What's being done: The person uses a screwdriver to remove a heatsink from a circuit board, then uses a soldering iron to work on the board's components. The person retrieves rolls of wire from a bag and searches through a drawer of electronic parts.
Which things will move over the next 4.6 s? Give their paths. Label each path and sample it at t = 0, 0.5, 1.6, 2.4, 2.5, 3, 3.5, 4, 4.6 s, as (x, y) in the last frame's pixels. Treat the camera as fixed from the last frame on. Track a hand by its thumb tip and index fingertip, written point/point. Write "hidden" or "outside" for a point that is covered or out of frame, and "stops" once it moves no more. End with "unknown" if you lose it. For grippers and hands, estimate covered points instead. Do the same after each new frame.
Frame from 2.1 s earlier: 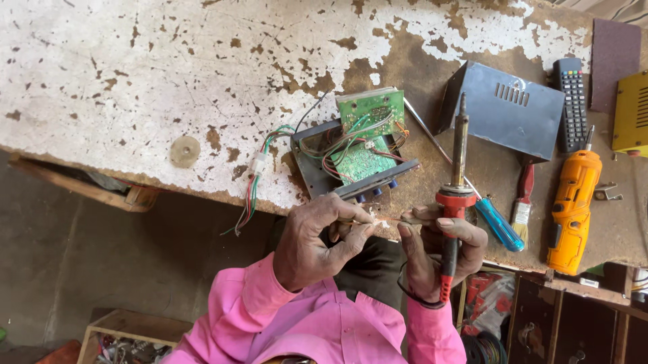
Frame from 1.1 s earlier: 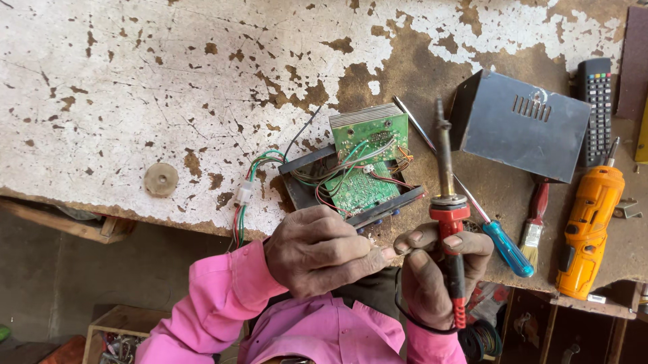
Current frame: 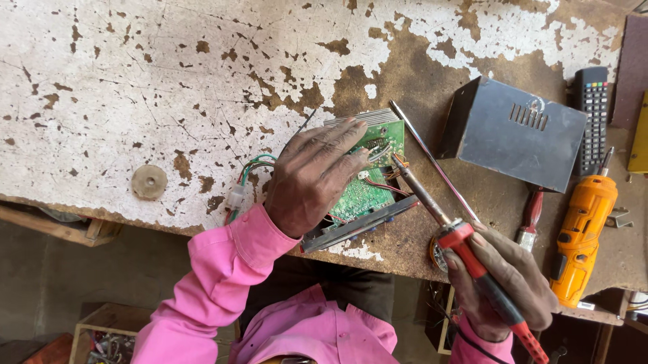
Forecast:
red and black soldering iron: (456, 235) (440, 216) (443, 207) (464, 219) (460, 216) (447, 208) (440, 208) (448, 198) (492, 202)
right hand: (452, 248)/(478, 233) (441, 232)/(466, 213) (443, 229)/(463, 203) (460, 235)/(485, 217) (457, 235)/(482, 215) (446, 227)/(469, 205) (443, 225)/(463, 207) (448, 219)/(467, 197) (498, 227)/(514, 200)

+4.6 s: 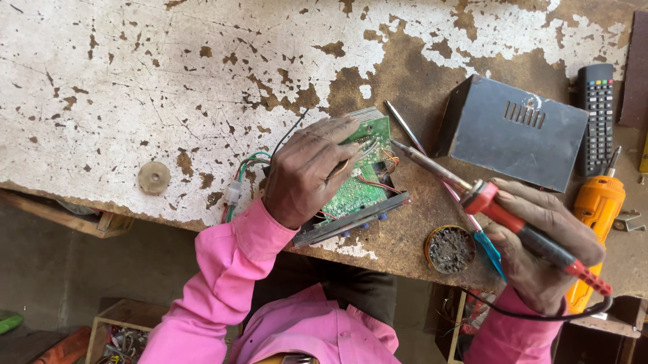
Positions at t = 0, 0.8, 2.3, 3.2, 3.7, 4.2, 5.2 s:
red and black soldering iron: (479, 197) (450, 170) (562, 201) (504, 310) (515, 309) (482, 248) (424, 214)
green circuit board with heatsink: (361, 132) (360, 132) (358, 137) (358, 155) (358, 155) (358, 141) (360, 134)
thin small stick: (338, 169) (338, 163) (325, 164) hidden hidden (324, 169) (340, 166)
left hand: (354, 159)/(352, 152) (354, 154)/(353, 144) (351, 158)/(346, 143) (437, 251)/(436, 240) (431, 259)/(443, 248) (342, 168)/(338, 157) (345, 164)/(343, 149)
right hand: (485, 223)/(501, 195) (470, 201)/(474, 167) (555, 235)/(567, 207) (502, 329)/(531, 317) (523, 332)/(547, 323) (485, 275)/(511, 264) (426, 239)/(447, 219)

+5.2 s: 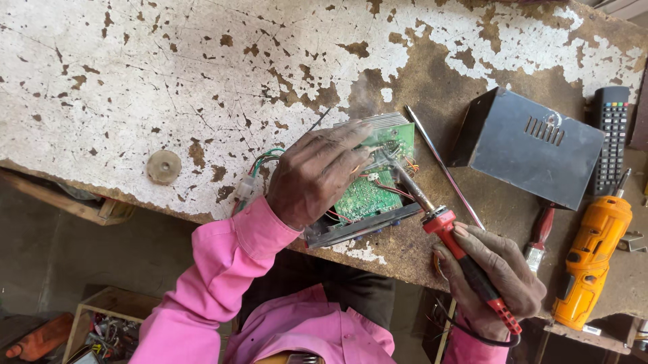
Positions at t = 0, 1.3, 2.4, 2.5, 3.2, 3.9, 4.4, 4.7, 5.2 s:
red and black soldering iron: (439, 221) (461, 216) (453, 215) (452, 212) (452, 207) (479, 211) (467, 209) (462, 205) (460, 199)
thin small stick: (358, 168) hidden (363, 169) (363, 169) (366, 169) (364, 171) (369, 167) stops
left hand: (363, 166)/(363, 151) (368, 167)/(368, 151) (371, 167)/(372, 152) (370, 166)/(372, 151) (375, 164)/(376, 150) (375, 169)/(376, 158) (380, 163)/(378, 153) stops
right hand: (440, 246)/(463, 228) (471, 244)/(491, 222) (454, 239)/(480, 217) (453, 237)/(479, 215) (456, 231)/(478, 208) (481, 236)/(503, 211) (470, 236)/(495, 210) (467, 230)/(490, 204) (465, 221)/(484, 199)

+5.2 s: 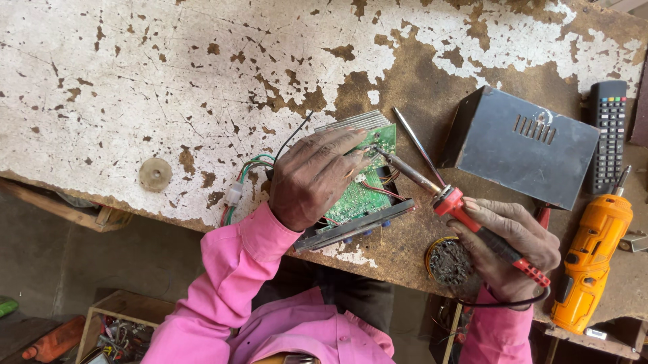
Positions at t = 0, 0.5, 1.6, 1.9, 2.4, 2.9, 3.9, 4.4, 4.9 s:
red and black soldering iron: (448, 200) (458, 186) (452, 214) outside outside outside stops
green circuit board with heatsink: (367, 136) (367, 136) (363, 138) (334, 145) (334, 145) (328, 140) (328, 177) (325, 172) (352, 157)
thin small stick: (354, 168) (352, 170) (338, 175) hidden hidden hidden hidden hidden hidden
left hand: (362, 165)/(362, 153) (362, 166)/(362, 157) (351, 170)/(347, 161) (237, 117)/(224, 95) (264, 133)/(263, 97) (329, 166)/(319, 114) (321, 193)/(321, 143) (325, 183)/(324, 136) (346, 153)/(350, 106)
right hand: (454, 223)/(472, 200) (470, 213)/(486, 188) (457, 250)/(482, 230) outside outside (619, 298)/outside (340, 204)/(373, 165) (340, 205)/(359, 186) (345, 200)/(360, 184)

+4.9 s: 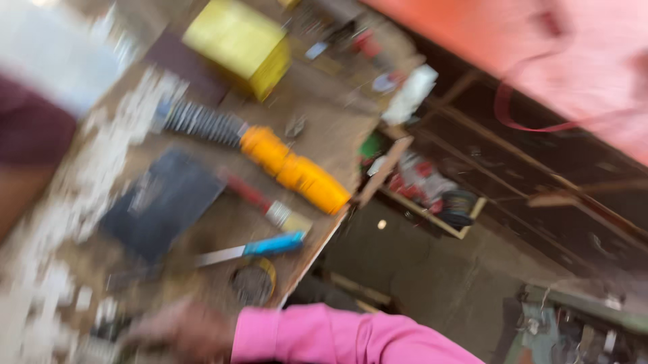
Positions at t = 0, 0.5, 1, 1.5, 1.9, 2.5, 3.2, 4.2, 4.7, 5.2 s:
green circuit board with heatsink: (101, 349) outside outside outside outside outside outside outside stops
left hand: (118, 337)/(65, 329) outside outside (146, 359)/(86, 354) outside/(118, 351) outside/(120, 350) outside/(116, 351) unknown
right hand: outside/(131, 348) outside/(132, 344) outside/(137, 339) outside/(143, 336) outside/(156, 342) outside/(119, 340) outside/(152, 351) unknown

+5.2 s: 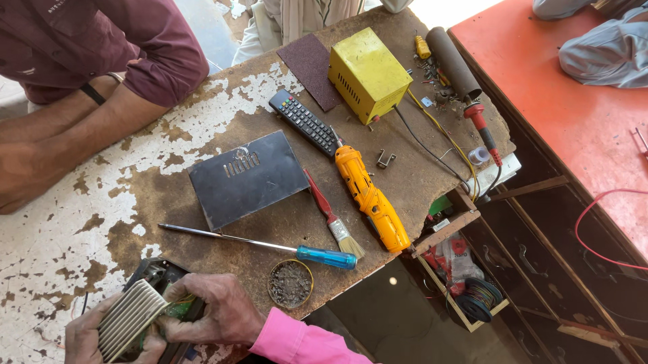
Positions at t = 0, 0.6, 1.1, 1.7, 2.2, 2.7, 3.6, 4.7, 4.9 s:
green circuit board with heatsink: (137, 318) (138, 318) (143, 287) (136, 318) (132, 317) (137, 320) (141, 310) stops
left hand: (158, 329)/(130, 297) (156, 331)/(136, 297) (161, 315)/(124, 279) (161, 325)/(135, 284) (151, 322)/(120, 281) (153, 316)/(127, 284) (154, 306)/(141, 270) (156, 306)/(141, 270) (163, 314)/(140, 278)
right hand: (169, 326)/(177, 304) (172, 325)/(179, 303) (146, 298)/(153, 269) (170, 328)/(178, 302) (168, 325)/(178, 300) (166, 327)/(175, 297) (169, 325)/(179, 299) (171, 328)/(177, 308) (168, 326)/(177, 303)

